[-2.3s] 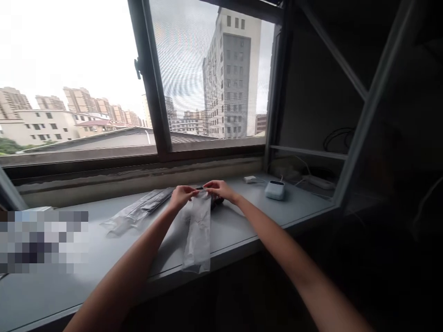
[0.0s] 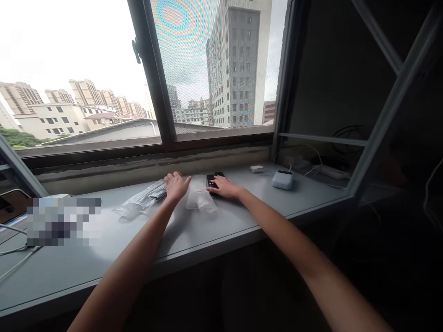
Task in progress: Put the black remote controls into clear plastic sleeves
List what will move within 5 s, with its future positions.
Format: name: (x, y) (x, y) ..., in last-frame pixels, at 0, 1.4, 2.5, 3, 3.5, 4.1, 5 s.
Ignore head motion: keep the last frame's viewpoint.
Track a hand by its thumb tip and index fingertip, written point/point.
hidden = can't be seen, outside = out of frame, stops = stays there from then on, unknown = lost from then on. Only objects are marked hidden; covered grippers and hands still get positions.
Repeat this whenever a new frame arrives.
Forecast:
black remote control: (156, 195) (156, 195) (156, 195) (156, 195) (156, 195) (165, 190) hidden
clear plastic sleeve: (149, 200) (149, 200) (149, 200) (149, 200) (149, 200) (159, 194) hidden
left hand: (192, 176)/(181, 175) (192, 189)/(189, 189) (201, 191)/(200, 185) (202, 194)/(201, 188) (181, 180)/(179, 178) (169, 188)/(166, 186) unknown
right hand: (205, 189)/(210, 182) (200, 213)/(196, 208) (196, 203)/(193, 204) (198, 200)/(198, 205) (199, 196)/(199, 201) (207, 184)/(208, 180) (208, 180)/(204, 176)

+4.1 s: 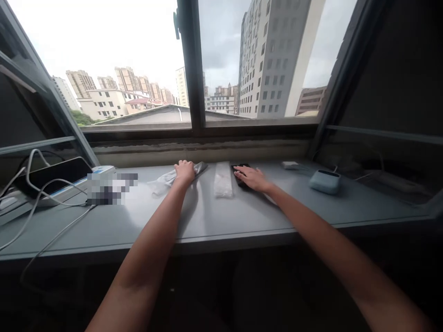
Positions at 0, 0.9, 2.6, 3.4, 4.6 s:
black remote control: (193, 172) hidden (223, 154) (227, 151) (274, 165)
clear plastic sleeve: (188, 174) hidden (221, 154) (215, 150) (223, 174)
right hand: (235, 172)/(234, 167) (237, 168)/(232, 162) (245, 153)/(243, 155) (248, 154)/(251, 156) (278, 162)/(279, 159)

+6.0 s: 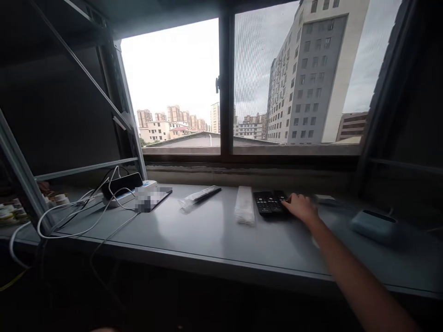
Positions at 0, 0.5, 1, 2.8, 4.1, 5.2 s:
black remote control: (204, 195) (204, 195) hidden (255, 188) (303, 202) (295, 202)
clear plastic sleeve: (197, 197) (197, 197) hidden (250, 184) hidden (245, 204)
right hand: (283, 201)/(289, 203) (284, 202)/(286, 201) (284, 202)/(285, 201) (265, 194)/(258, 190) (310, 209)/(307, 206) (300, 205)/(298, 207)

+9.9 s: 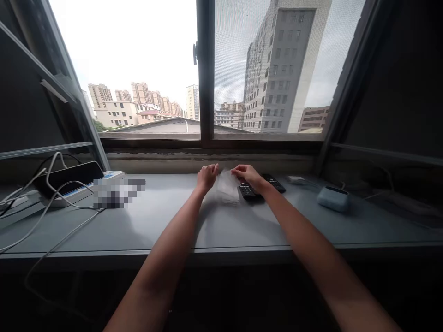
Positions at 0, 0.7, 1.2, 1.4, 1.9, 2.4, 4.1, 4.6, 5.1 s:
clear plastic sleeve: (226, 186) (233, 181) (232, 181) (235, 179) (237, 177) (221, 168) (210, 172) (215, 169) (215, 167)
left hand: (217, 165)/(218, 177) (228, 168)/(230, 174) (231, 170)/(229, 175) (234, 174)/(231, 174) (237, 176)/(238, 177) (219, 159)/(227, 167) unknown
right hand: (229, 170)/(233, 174) (230, 166)/(232, 167) (235, 171)/(238, 172) (240, 171)/(239, 169) (239, 173)/(240, 169) (231, 174)/(223, 166) (230, 180)/(218, 171) (233, 177)/(221, 169) (233, 178)/(224, 165)

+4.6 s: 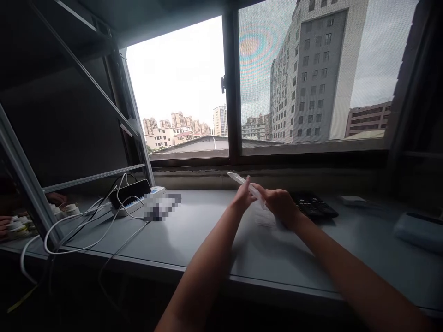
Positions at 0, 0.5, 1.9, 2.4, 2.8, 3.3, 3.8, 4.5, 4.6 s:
black remote control: (324, 206) (324, 206) (324, 206) (321, 204) (319, 204) (321, 203) (270, 193) (257, 195) (256, 193)
clear plastic sleeve: (247, 186) (247, 184) (243, 187) (223, 191) (221, 188) (220, 188) (217, 191) (219, 182) (220, 181)
left hand: (245, 176)/(254, 180) (242, 175)/(254, 180) (232, 174)/(239, 176) (212, 182)/(223, 178) (208, 182)/(218, 179) (214, 177)/(217, 179) (206, 183)/(209, 183) (215, 174)/(222, 173) (220, 172)/(227, 171)
right hand: (267, 195)/(253, 186) (267, 196)/(256, 182) (265, 201)/(255, 188) (294, 200)/(297, 197) (308, 200)/(313, 201) (310, 200)/(321, 203) (286, 199)/(273, 191) (266, 205)/(257, 194) (264, 203)/(256, 191)

